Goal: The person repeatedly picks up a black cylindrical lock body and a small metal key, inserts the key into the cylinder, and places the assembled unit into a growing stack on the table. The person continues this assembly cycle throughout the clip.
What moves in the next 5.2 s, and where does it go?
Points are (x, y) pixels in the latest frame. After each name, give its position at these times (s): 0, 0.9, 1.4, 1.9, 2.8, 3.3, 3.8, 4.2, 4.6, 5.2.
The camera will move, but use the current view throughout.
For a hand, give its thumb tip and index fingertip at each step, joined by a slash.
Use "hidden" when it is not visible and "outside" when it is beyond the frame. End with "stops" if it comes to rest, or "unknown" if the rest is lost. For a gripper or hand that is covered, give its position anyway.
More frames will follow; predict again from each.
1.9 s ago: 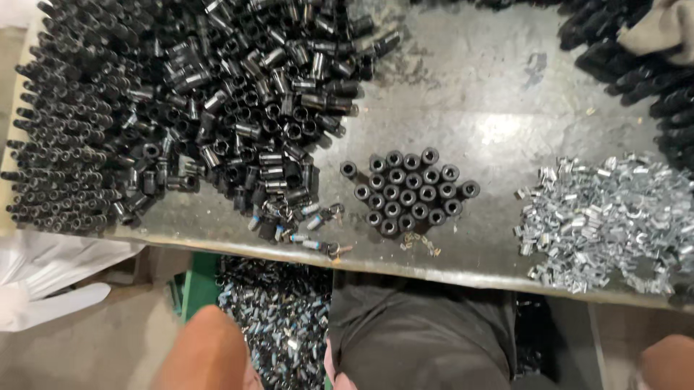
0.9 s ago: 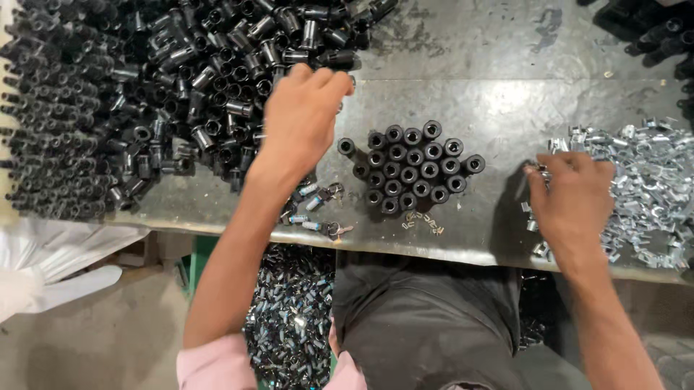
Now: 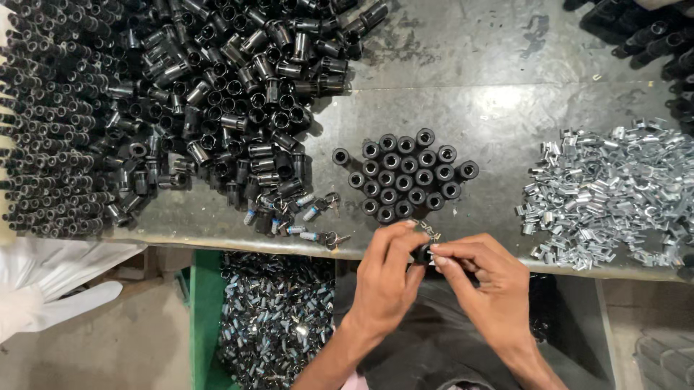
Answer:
black cylindrical lock body: (423, 253) (434, 253) (494, 152) (450, 132) stops
black cylindrical lock body: (331, 83) (331, 83) (331, 83) (344, 85) (367, 88) (424, 242) (444, 254) (444, 262) (489, 154) (470, 157)
small silver metal key: hidden hidden hidden hidden (543, 179) (463, 254) (454, 248) hidden hidden hidden
left hand: (418, 259)/(417, 235) (435, 259)/(421, 244) (339, 186)/(338, 151) (342, 72)/(348, 61) (372, 111)/(373, 86) (425, 258)/(431, 230) (435, 263)/(444, 238) (441, 279)/(453, 250) (359, 149)/(349, 133) (322, 131)/(315, 113)
right hand: (445, 259)/(441, 246) (441, 262)/(442, 248) (486, 167)/(497, 143) (539, 162)/(546, 155) (554, 184)/(545, 171) (477, 257)/(473, 244) (461, 265)/(460, 251) (461, 284)/(460, 266) (489, 175)/(496, 149) (513, 187)/(518, 175)

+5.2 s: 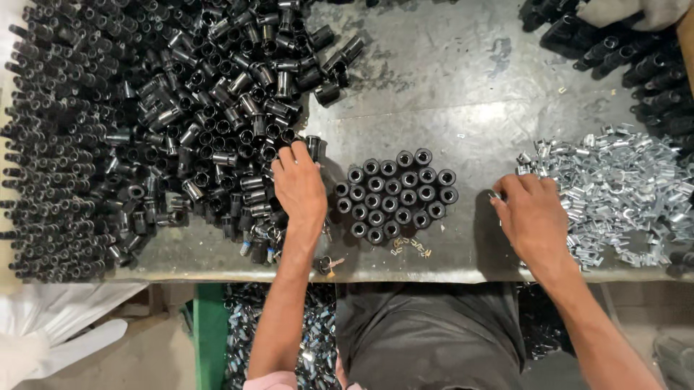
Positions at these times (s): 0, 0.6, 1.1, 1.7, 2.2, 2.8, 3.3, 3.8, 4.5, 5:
black cylindrical lock body: (312, 148) (327, 153) (418, 256) (426, 267) (369, 132) (388, 156) stops
black cylindrical lock body: hidden hidden hidden hidden hidden (347, 78) (417, 242) (413, 254) (370, 154) (370, 154)
black cylindrical lock body: (327, 93) (327, 93) (327, 93) (327, 93) (327, 93) (327, 93) (327, 93) (327, 93) (382, 189) (417, 251)
small silver metal key: (496, 196) (501, 208) (450, 252) (434, 259) hidden hidden hidden hidden hidden hidden
small silver metal key: hidden hidden hidden hidden hidden (516, 169) (426, 245) hidden hidden hidden
small silver metal key: hidden hidden hidden hidden hidden hidden hidden hidden (528, 180) (427, 252)
left hand: (312, 160)/(304, 144) (340, 158)/(332, 138) (421, 256)/(411, 241) (419, 273)/(420, 252) (377, 152)/(377, 131) (358, 95)/(349, 74) (413, 254)/(414, 227) (414, 253)/(400, 238) (337, 86)/(340, 67) (413, 259)/(409, 235)
right hand: (495, 202)/(499, 190) (501, 208)/(502, 197) (452, 258)/(450, 244) (444, 273)/(441, 256) (510, 173)/(522, 158) (522, 179)/(522, 168) (438, 253)/(432, 240) (432, 272)/(431, 249) (528, 185)/(531, 184) (439, 259)/(435, 245)

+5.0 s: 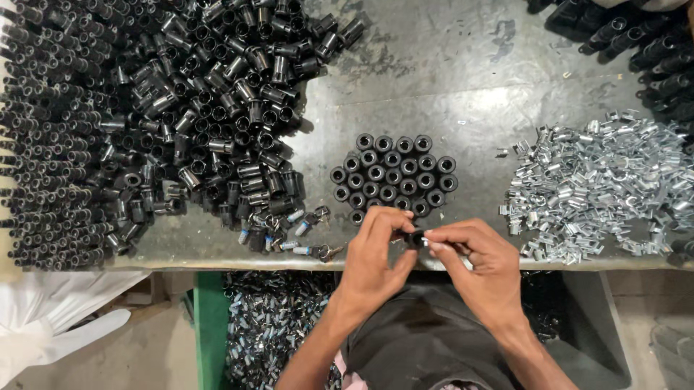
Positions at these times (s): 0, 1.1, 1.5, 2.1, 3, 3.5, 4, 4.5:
black cylindrical lock body: (416, 238) (442, 147) stops
black cylindrical lock body: (350, 32) (358, 64) (361, 73) (426, 252) (441, 147) (416, 130) stops
black cylindrical lock body: hidden hidden hidden hidden hidden hidden (401, 232) (421, 243)
small silver metal key: (502, 153) (505, 155) (506, 155) (435, 250) hidden hidden hidden hidden
left hand: (413, 247)/(408, 223) (356, 42)/(356, 18) (373, 93)/(366, 62) (423, 259)/(416, 237) (366, 188)/(352, 160) (302, 123)/(297, 93) (400, 242)/(392, 218) (414, 249)/(412, 230)
right hand: (439, 246)/(435, 233) (455, 141)/(452, 130) (501, 162)/(505, 149) (449, 255)/(443, 243) (435, 163)/(441, 139) (529, 149)/(534, 139) (441, 239)/(437, 227) (434, 248)/(432, 229)

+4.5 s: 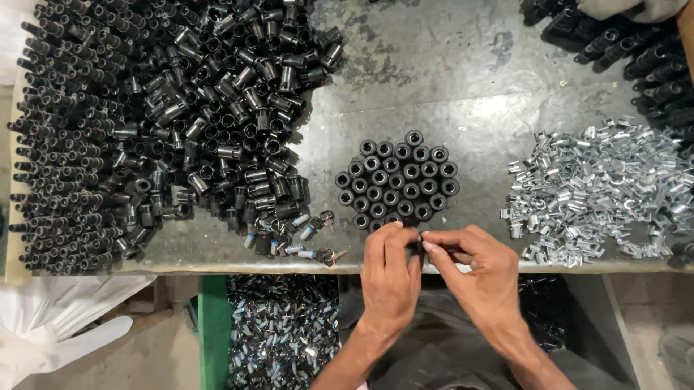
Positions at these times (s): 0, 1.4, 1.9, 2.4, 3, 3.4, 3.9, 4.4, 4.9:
black cylindrical lock body: (418, 241) (388, 133) (388, 133) (388, 133) (388, 133) (383, 129) (493, 252) (457, 234) (443, 252)
black cylindrical lock body: hidden (325, 39) (422, 225) (418, 245) (401, 148) hidden hidden hidden hidden
small silver metal key: hidden hidden (447, 222) (425, 242) hidden hidden hidden hidden hidden
small silver metal key: hidden hidden hidden hidden hidden hidden hidden (462, 243) (472, 255)
left hand: (414, 251)/(411, 232) (339, 54)/(337, 45) (418, 239)/(417, 214) (415, 246)/(413, 230) (345, 185)/(331, 172) (346, 155)/(335, 138) (496, 257)/(478, 247) (455, 245)/(450, 223) (433, 261)/(437, 236)
right hand: (432, 249)/(430, 232) (512, 178)/(517, 164) (458, 234)/(454, 221) (432, 247)/(431, 237) (405, 180)/(398, 159) (395, 127)/(389, 117) (498, 240)/(478, 235) (479, 255)/(479, 232) (471, 261)/(470, 248)

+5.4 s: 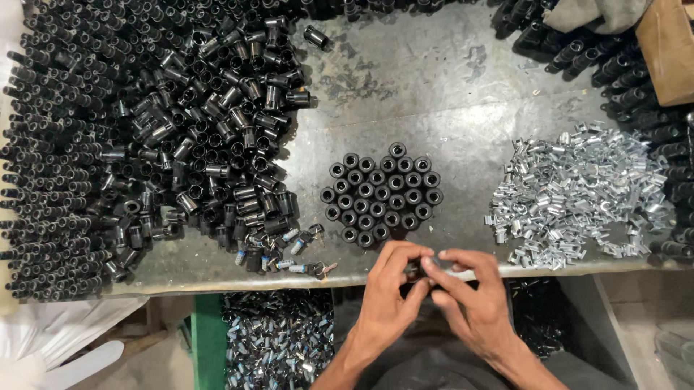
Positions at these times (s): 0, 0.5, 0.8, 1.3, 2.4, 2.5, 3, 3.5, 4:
black cylindrical lock body: (415, 268) (381, 150) (382, 162) (382, 162) hidden hidden hidden hidden hidden
black cylindrical lock body: (317, 37) (317, 37) (321, 27) (434, 231) (357, 159) (356, 146) (366, 158) stops
black cylindrical lock body: (298, 99) (298, 99) (298, 99) (298, 99) (298, 99) (298, 99) (322, 126) (416, 248) (404, 262)
small silver metal key: hidden (494, 209) (495, 213) (462, 237) hidden hidden hidden hidden hidden
small silver metal key: hidden hidden hidden hidden (496, 211) (495, 211) (498, 221) (423, 240) hidden
left hand: (428, 282)/(428, 253) (383, 125)/(374, 125) (328, 43)/(333, 31) (414, 239)/(416, 214) (367, 164)/(362, 145) (363, 146)/(360, 136) (335, 133)/(330, 118) (411, 253)/(410, 233) (403, 260)/(394, 244)
right hand: (440, 285)/(433, 264) (491, 214)/(496, 202) (496, 219)/(495, 204) (469, 237)/(470, 223) (490, 222)/(495, 208) (496, 217)/(498, 206) (501, 224)/(500, 212) (432, 253)/(429, 241) (425, 279)/(428, 250)

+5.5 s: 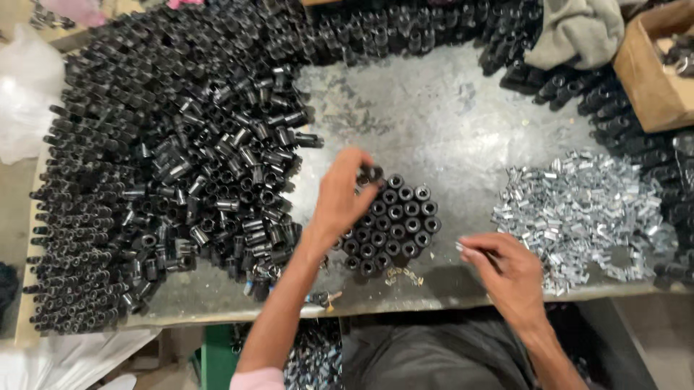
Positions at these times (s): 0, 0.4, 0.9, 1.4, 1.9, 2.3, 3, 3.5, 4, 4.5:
black cylindrical lock body: hidden (333, 175) (333, 175) (312, 181) (294, 240) (287, 246) (320, 266) (322, 216) (337, 199) (337, 199)
black cylindrical lock body: (371, 174) (407, 235) (433, 196) (352, 190) hidden hidden hidden hidden hidden hidden
black cylindrical lock body: (309, 141) (309, 141) (309, 141) (309, 141) (309, 141) (309, 141) (309, 141) (309, 141) (314, 141) (398, 254)
small silver metal key: (461, 247) (417, 230) hidden hidden hidden hidden hidden hidden hidden hidden
small silver metal key: hidden (314, 205) (314, 205) (314, 205) hidden hidden (323, 260) hidden hidden hidden
small silver metal key: hidden hidden hidden hidden hidden hidden hidden hidden (473, 224) (442, 249)
left hand: (372, 182)/(368, 164) (400, 245)/(413, 219) (367, 211)/(366, 187) (307, 180)/(300, 167) (306, 247)/(289, 234) (303, 251)/(288, 237) (342, 279)/(333, 256) (312, 216)/(319, 196) (326, 149)/(320, 135) (390, 266)/(390, 242)
right hand: (469, 249)/(464, 238) (423, 243)/(418, 231) (426, 208)/(433, 189) (356, 190)/(356, 184) (312, 194)/(301, 187) (327, 192)/(321, 188) (346, 283)/(334, 262) (493, 215)/(497, 204) (477, 227)/(479, 216) (447, 250)/(439, 242)

